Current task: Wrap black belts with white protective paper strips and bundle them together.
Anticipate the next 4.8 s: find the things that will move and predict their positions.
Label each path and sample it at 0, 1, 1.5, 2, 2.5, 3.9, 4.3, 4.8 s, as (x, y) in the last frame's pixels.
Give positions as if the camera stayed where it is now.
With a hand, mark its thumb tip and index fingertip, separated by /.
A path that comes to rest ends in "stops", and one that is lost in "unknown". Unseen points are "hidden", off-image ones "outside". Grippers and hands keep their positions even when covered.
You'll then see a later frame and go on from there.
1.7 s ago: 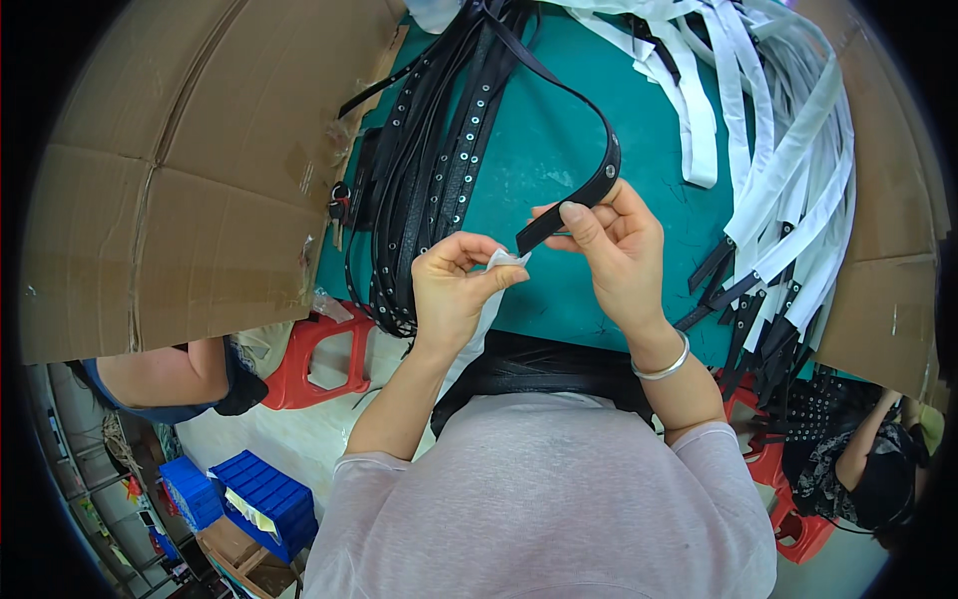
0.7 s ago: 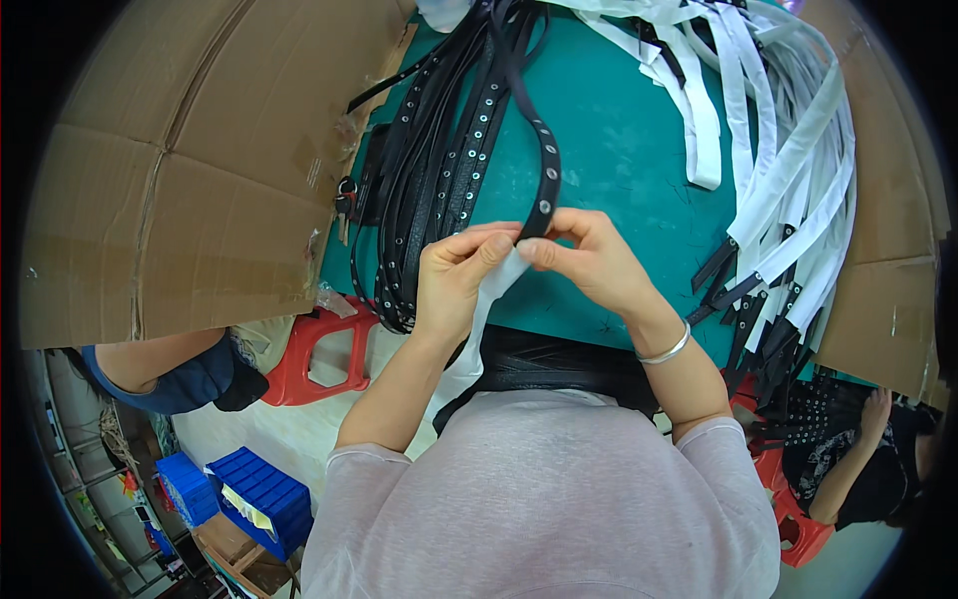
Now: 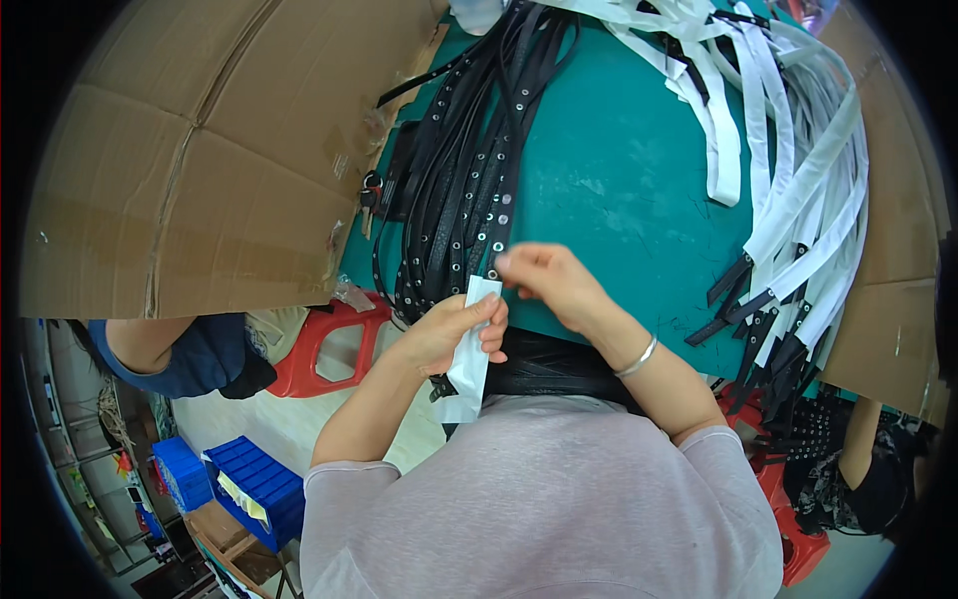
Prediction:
black belt with eyelets: (510, 157) (465, 186) (505, 184) (503, 188) (523, 172) (488, 233) (486, 236) (489, 255)
white protective paper sleeve: (467, 374) (455, 374) (461, 382) (450, 388) (439, 375) (441, 391) (445, 380) (446, 376)
left hand: (491, 295)/(493, 323) (435, 198)/(491, 219) (487, 258)/(495, 247) (450, 376)/(474, 383) (439, 338)/(491, 348) (437, 342)/(474, 361) (447, 325)/(485, 346) (446, 315)/(486, 337)
right hand: (500, 253)/(500, 266) (476, 330)/(468, 305) (484, 321)/(474, 332) (488, 225)/(479, 223) (515, 173)/(507, 147) (475, 253)/(459, 253) (481, 244)/(469, 247) (485, 244)/(474, 235)

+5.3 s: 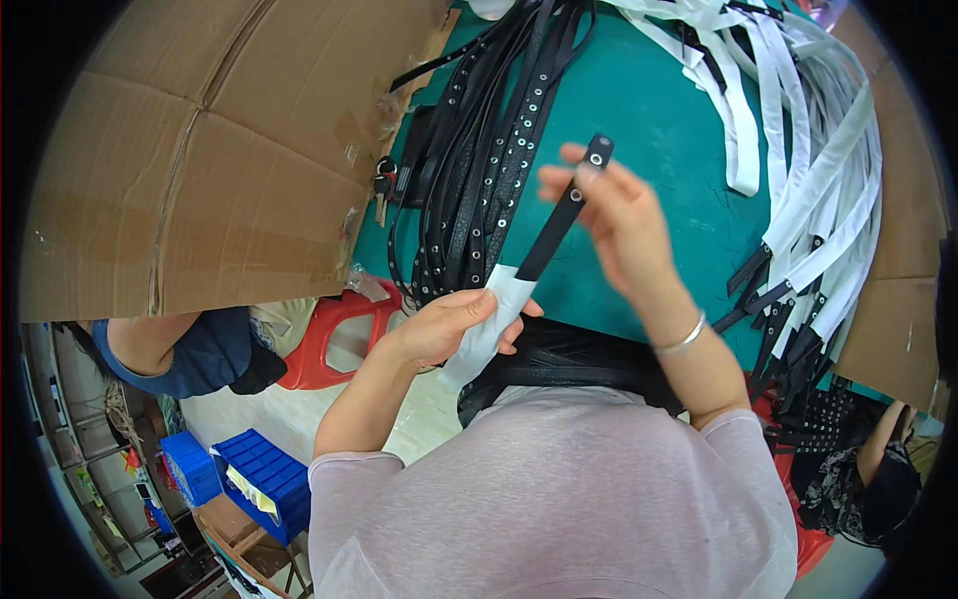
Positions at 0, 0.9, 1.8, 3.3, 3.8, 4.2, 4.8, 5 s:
black belt with eyelets: (554, 232) (766, 122) hidden hidden hidden hidden hidden hidden
white protective paper sleeve: (473, 344) (547, 323) (661, 101) hidden hidden hidden hidden hidden
black belt with eyelets: hidden hidden hidden hidden (550, 65) (561, 65) (644, 116) (650, 120)
white protective paper sleeve: hidden hidden hidden (612, 340) (434, 407) (493, 370) (531, 354) (533, 357)
left hand: (489, 293)/(529, 310) (624, 224)/(655, 264) unknown

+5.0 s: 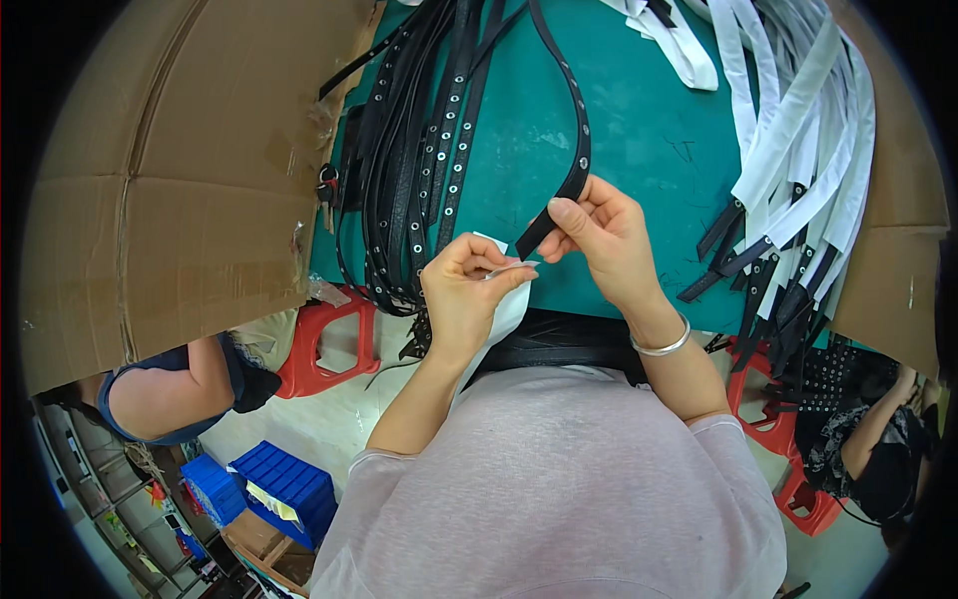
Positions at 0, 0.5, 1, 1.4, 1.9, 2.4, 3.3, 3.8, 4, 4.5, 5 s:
black belt with eyelets: (569, 78) (569, 77) (570, 76) (573, 78) (555, 77) (512, 87) (492, 109) (405, 189) (474, 151) (465, 176) (466, 172)
white protective paper sleeve: (482, 347) (488, 340) (487, 341) (489, 341) (493, 334) (480, 341) (470, 358) (362, 469) (409, 390) (439, 356) (429, 352)
left hand: (527, 271)/(501, 264) (526, 269)/(497, 261) (527, 265)/(487, 264) (526, 264)/(480, 268) (526, 263)/(490, 262) (507, 247)/(491, 257) (488, 269)/(512, 274) (360, 411)/(388, 424) (411, 301)/(444, 331) (451, 274)/(470, 300) (440, 272)/(461, 298)

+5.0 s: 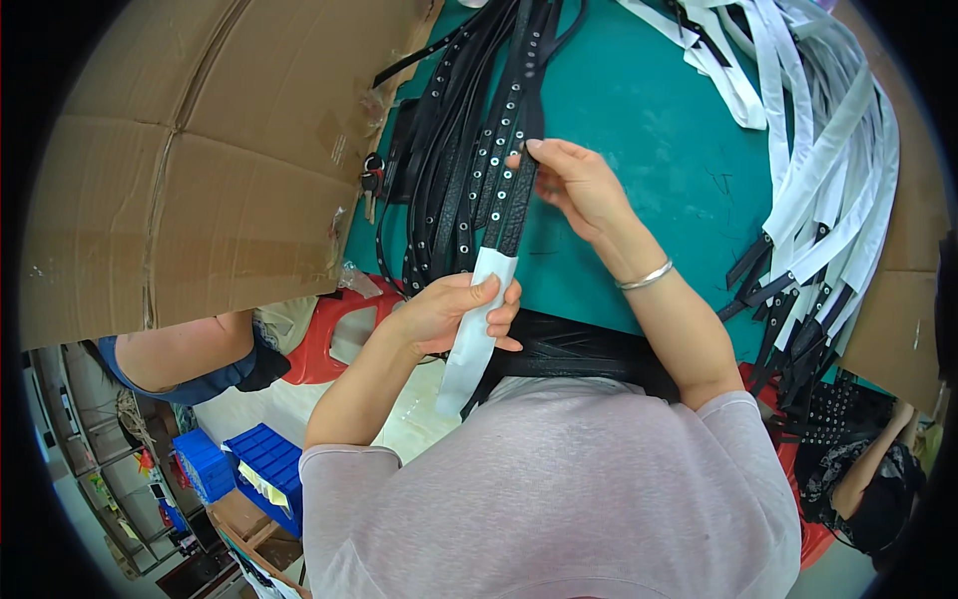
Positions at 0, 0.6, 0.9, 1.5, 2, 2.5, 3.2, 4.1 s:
black belt with eyelets: (524, 180) (508, 197) (530, 210) (549, 163) outside (794, 290) hidden hidden
white protective paper sleeve: (470, 352) (468, 341) (474, 338) (481, 317) (549, 171) hidden hidden hidden
black belt with eyelets: hidden hidden hidden hidden hidden hidden (605, 29) (683, 97)
left hand: (490, 275)/(506, 303) (484, 260)/(509, 285) (494, 264)/(519, 289) (510, 230)/(541, 262) outside/(620, 26) unknown
right hand: (522, 156)/(510, 165) (509, 200)/(498, 210) (536, 154)/(525, 161) (535, 216)/(520, 212) (554, 213)/(507, 206) unknown

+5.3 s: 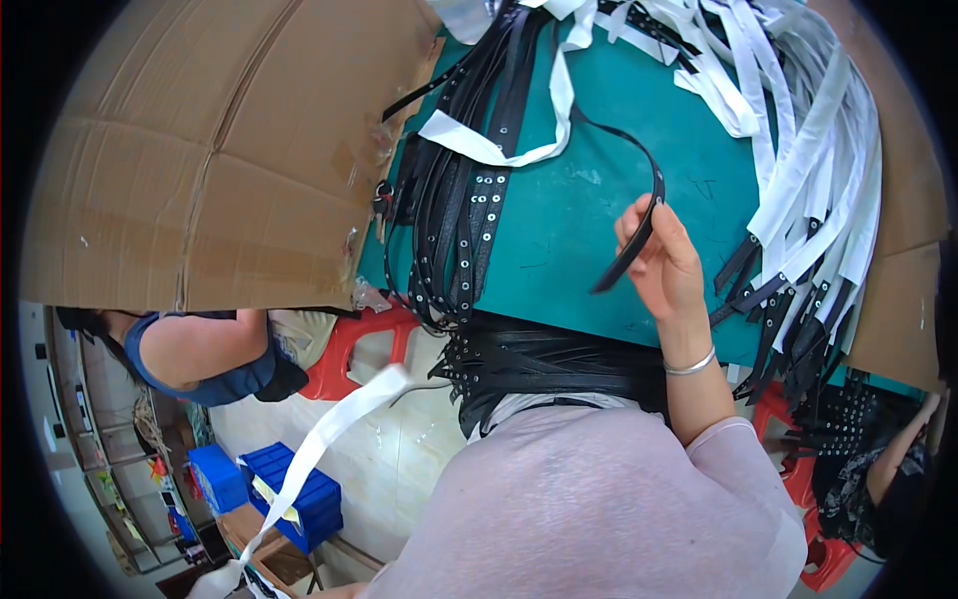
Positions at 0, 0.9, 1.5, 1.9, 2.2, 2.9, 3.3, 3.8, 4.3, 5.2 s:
black belt with eyelets: (606, 127) (671, 154) (652, 152) (627, 169) (602, 176) (554, 201) (562, 179) (585, 181) (659, 122) (618, 181)
white protective paper sleeve: (304, 461) (577, 310) (561, 350) (559, 338) (519, 375) (480, 377) (475, 374) (477, 372) (511, 287) (515, 318)
twisted white protective paper sleeve: (561, 93) (561, 93) (561, 93) (561, 93) (561, 93) (561, 93) (561, 93) (561, 93) (584, 132) (609, 158)
left hand: outside (592, 312)/(571, 301) (599, 313)/(589, 301) (588, 276)/(586, 266) (559, 336)/(570, 352) (503, 328)/(520, 344) (483, 319)/(521, 349) (501, 309)/(534, 343) (604, 198)/(620, 237) (583, 259)/(585, 278)
right hand: (659, 205)/(632, 209) (646, 256)/(647, 258) (622, 260)/(626, 259) (596, 283)/(595, 284) (577, 273)/(570, 273) (540, 227)/(539, 237) (550, 211)/(553, 219) (565, 221)/(570, 231) (642, 138)/(638, 134) (604, 200)/(584, 200)

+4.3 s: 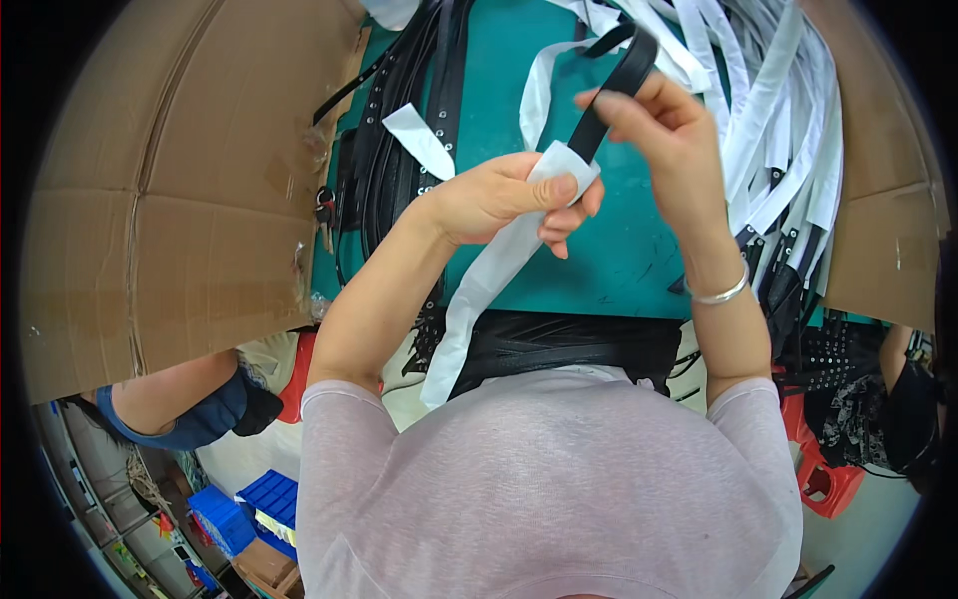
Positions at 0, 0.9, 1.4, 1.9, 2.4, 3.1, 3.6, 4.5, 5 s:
black belt with eyelets: (620, 87) (575, 153) (591, 166) (579, 139) (612, 186) (589, 196) (571, 211) (804, 259) (858, 280)
white protective paper sleeve: (479, 288) (487, 316) (498, 324) (491, 314) (485, 322) (494, 323) (499, 313) (615, 92) (830, 82)
twisted white protective paper sleeve: (534, 105) (562, 129) (558, 149) (631, 179) (628, 146) (620, 180) (567, 157) (612, 148) (612, 148)
left hand: (569, 177)/(589, 215) (550, 243)/(554, 261) (567, 259)/(561, 276) (551, 226)/(555, 253) (543, 273)/(553, 287) (561, 268)/(565, 284) (554, 241)/(586, 233) outside (695, 101)/(698, 65)
right hand: (603, 106)/(598, 102) (563, 175)/(540, 177) (606, 118)/(589, 115) (650, 138)/(674, 126) (611, 173)/(613, 178) (573, 211)/(556, 208) (592, 176)/(568, 182) (571, 238)/(551, 211) (844, 74)/(858, 81)

